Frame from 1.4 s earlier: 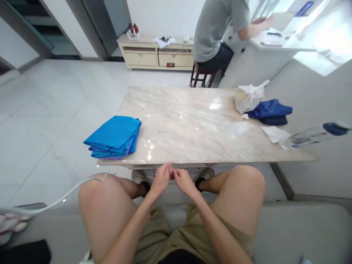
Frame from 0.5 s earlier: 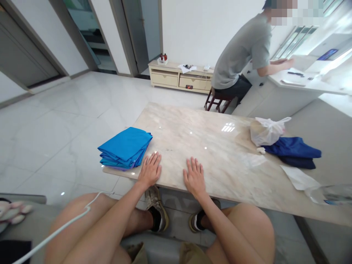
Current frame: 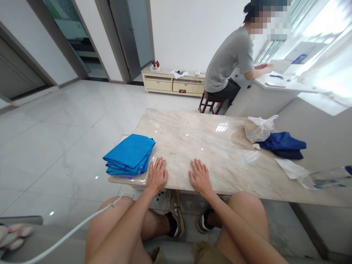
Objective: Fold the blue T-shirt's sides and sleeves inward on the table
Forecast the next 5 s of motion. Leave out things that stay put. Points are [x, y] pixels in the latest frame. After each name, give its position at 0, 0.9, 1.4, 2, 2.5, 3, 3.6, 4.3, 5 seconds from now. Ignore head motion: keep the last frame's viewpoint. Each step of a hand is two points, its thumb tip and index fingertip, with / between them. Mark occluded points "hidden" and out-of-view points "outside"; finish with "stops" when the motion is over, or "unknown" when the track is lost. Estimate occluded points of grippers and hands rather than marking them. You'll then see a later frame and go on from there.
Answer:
blue T-shirt with chest logos: [131, 151] [131, 151] [131, 151] [131, 151] [131, 151] [131, 151] [131, 151] [138, 146] [181, 144]
left hand: [165, 170]/[166, 160] [165, 170]/[166, 160] [165, 170]/[166, 160] [165, 168]/[166, 159] [175, 179]/[173, 177] [194, 176]/[193, 174] [188, 173]/[186, 169] [139, 152]/[138, 152] [171, 124]/[170, 126]
right hand: [191, 171]/[191, 161] [191, 171]/[191, 162] [191, 171]/[191, 161] [190, 170]/[191, 161] [190, 170]/[190, 160] [192, 173]/[190, 161] [191, 171]/[191, 161] [186, 184]/[185, 179] [188, 159]/[193, 139]

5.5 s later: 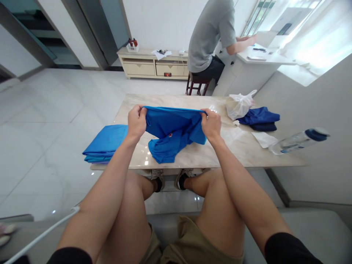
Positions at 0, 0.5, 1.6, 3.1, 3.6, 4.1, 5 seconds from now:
blue T-shirt with chest logos: [173, 131] [170, 141] [189, 133] [186, 153] [186, 144] [175, 144] [174, 134]
left hand: [146, 105]/[147, 110] [143, 113]/[142, 120] [176, 156]/[175, 154] [170, 155]/[170, 152] [160, 147]/[162, 146] [146, 146]/[143, 143] [139, 127]/[144, 124]
right hand: [202, 112]/[199, 111] [188, 142]/[194, 146] [186, 147]/[184, 141] [179, 142]/[181, 142] [193, 130]/[199, 130] [205, 142]/[207, 143] [203, 126]/[202, 123]

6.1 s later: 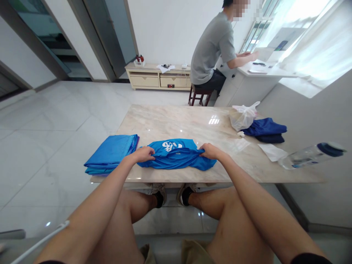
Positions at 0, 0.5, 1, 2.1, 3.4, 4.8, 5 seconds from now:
blue T-shirt with chest logos: [176, 155] [178, 137] [180, 142] [179, 158] [177, 156] [180, 152] [180, 154]
left hand: [154, 158]/[152, 157] [129, 114]/[124, 112] [51, 83]/[63, 88] [151, 139]/[150, 135] [163, 127]/[164, 129] [170, 137]/[167, 129] [170, 135]/[166, 128]
right hand: [201, 155]/[199, 154] [243, 104]/[234, 102] [317, 49]/[313, 58] [207, 135]/[207, 132] [197, 155]/[196, 147] [195, 136]/[198, 130] [195, 135]/[198, 130]

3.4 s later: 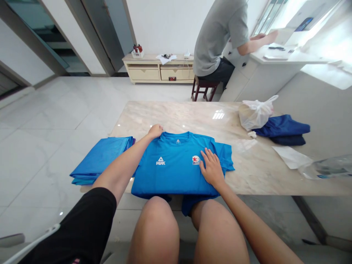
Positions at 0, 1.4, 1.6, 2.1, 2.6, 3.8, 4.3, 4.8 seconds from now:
blue T-shirt with chest logos: [177, 165] [181, 159] [181, 161] [184, 164] [185, 154] [193, 161] [203, 182] [194, 166]
left hand: [163, 127]/[163, 129] [170, 139]/[167, 130] [170, 137]/[166, 129] [154, 155]/[150, 146] [158, 136]/[156, 129] [152, 175]/[153, 165] outside outside
right hand: [201, 161]/[200, 150] [198, 138]/[202, 130] [199, 136]/[202, 130] [209, 159]/[213, 149] [208, 142]/[212, 134] [241, 192]/[238, 192] [228, 226]/[225, 218] [241, 202]/[238, 205]

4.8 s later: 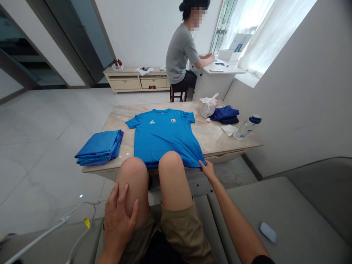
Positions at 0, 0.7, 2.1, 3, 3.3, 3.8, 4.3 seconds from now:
left hand: [135, 200]/[126, 184] [139, 173]/[134, 174] [138, 175]/[137, 180] [133, 184]/[133, 188] [138, 158]/[138, 155] [145, 145]/[144, 138] [146, 150]/[144, 143]
right hand: [198, 159]/[199, 164] [198, 168]/[202, 165] [196, 167]/[197, 171] [196, 174]/[197, 174] [192, 152]/[191, 148] [183, 142]/[185, 135] [186, 145]/[187, 139]

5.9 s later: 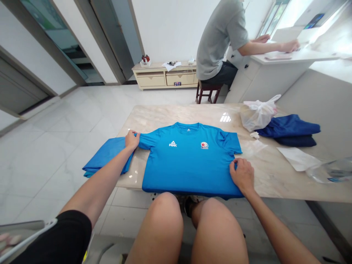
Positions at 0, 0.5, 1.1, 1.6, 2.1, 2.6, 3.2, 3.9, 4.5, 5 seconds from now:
left hand: [139, 133]/[137, 133] [161, 131]/[160, 129] [166, 135]/[168, 133] [174, 135]/[175, 134] [157, 158]/[155, 154] [152, 160]/[152, 160] stops
right hand: [233, 162]/[233, 164] [233, 162]/[233, 163] [233, 162]/[233, 164] [233, 162]/[233, 164] [233, 163]/[234, 164] [179, 137]/[184, 134] [149, 131]/[151, 131] [141, 146]/[144, 146] [165, 142]/[169, 145] [173, 139]/[174, 138]

